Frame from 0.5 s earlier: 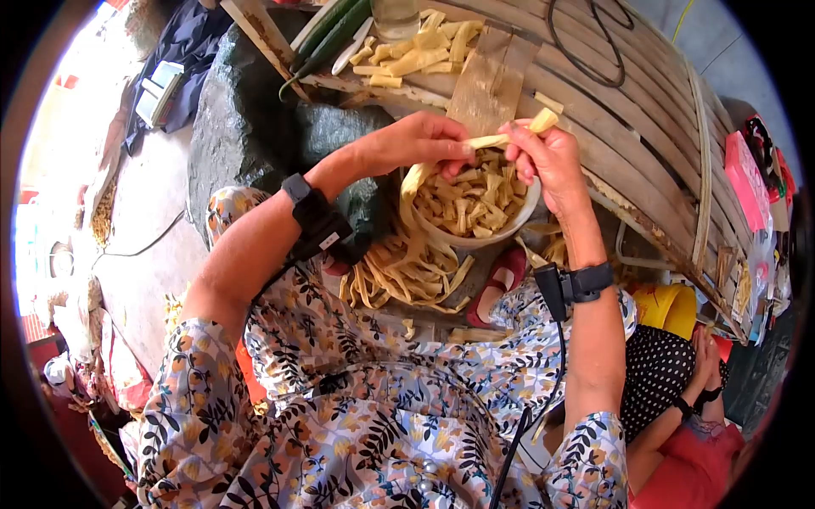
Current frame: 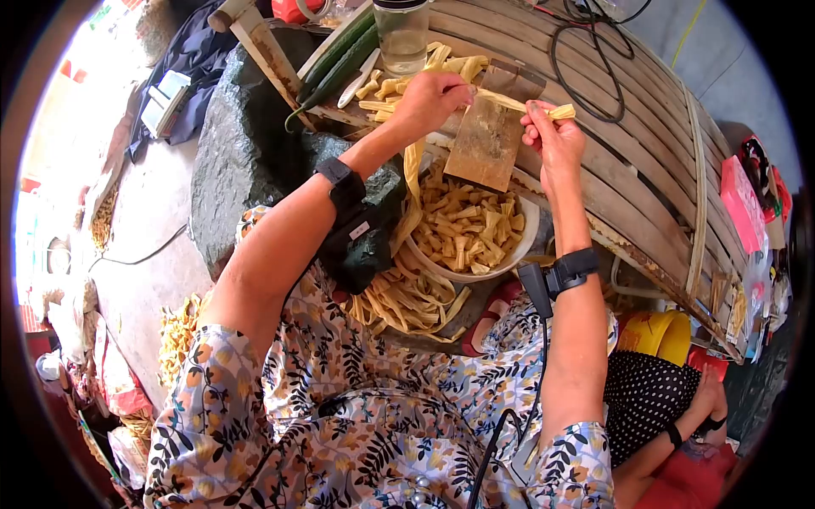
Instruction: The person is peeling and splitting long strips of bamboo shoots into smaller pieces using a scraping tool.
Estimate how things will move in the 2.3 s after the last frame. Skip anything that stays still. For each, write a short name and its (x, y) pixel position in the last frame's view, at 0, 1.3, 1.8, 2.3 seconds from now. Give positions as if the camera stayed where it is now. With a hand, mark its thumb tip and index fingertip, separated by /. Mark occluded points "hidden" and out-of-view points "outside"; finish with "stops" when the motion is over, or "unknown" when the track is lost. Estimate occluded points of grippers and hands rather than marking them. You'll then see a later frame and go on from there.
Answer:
long pale yellow bamboo shoot strip: (494, 98) (486, 192) (497, 222) (483, 210)
left hand: (473, 91)/(468, 101) (478, 203)/(486, 178) (474, 229)/(481, 224) (491, 201)/(498, 220)
right hand: (533, 105)/(529, 105) (507, 177)/(505, 185) (547, 202)/(548, 203) (516, 217)/(486, 203)

